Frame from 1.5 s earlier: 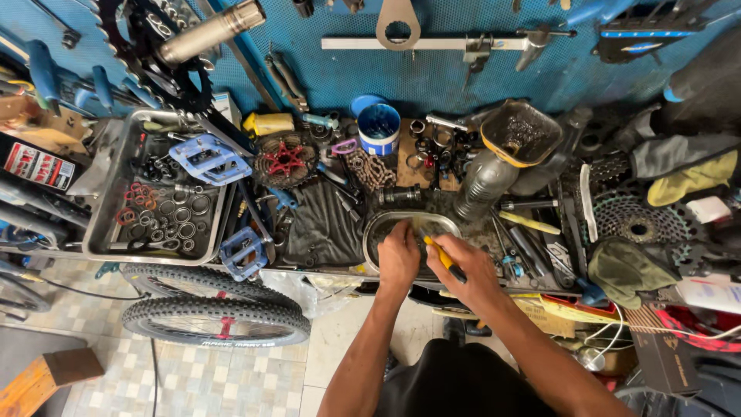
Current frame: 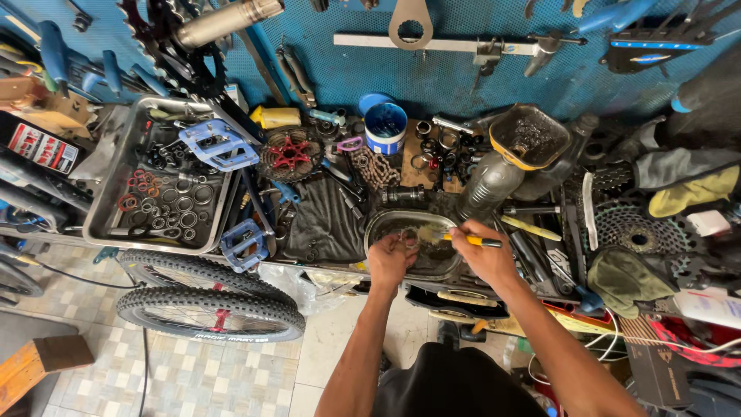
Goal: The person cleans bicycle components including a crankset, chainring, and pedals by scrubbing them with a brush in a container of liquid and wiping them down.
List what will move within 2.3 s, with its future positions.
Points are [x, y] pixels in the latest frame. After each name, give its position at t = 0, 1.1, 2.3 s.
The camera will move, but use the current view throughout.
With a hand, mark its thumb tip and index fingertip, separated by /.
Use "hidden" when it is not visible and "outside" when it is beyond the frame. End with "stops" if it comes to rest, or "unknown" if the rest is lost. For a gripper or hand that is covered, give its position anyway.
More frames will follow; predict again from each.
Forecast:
yellow-handled brush: [467, 239] [468, 255] [469, 247]
right hand: [450, 233]/[451, 242] [461, 258]/[465, 256] [452, 243]/[452, 243]

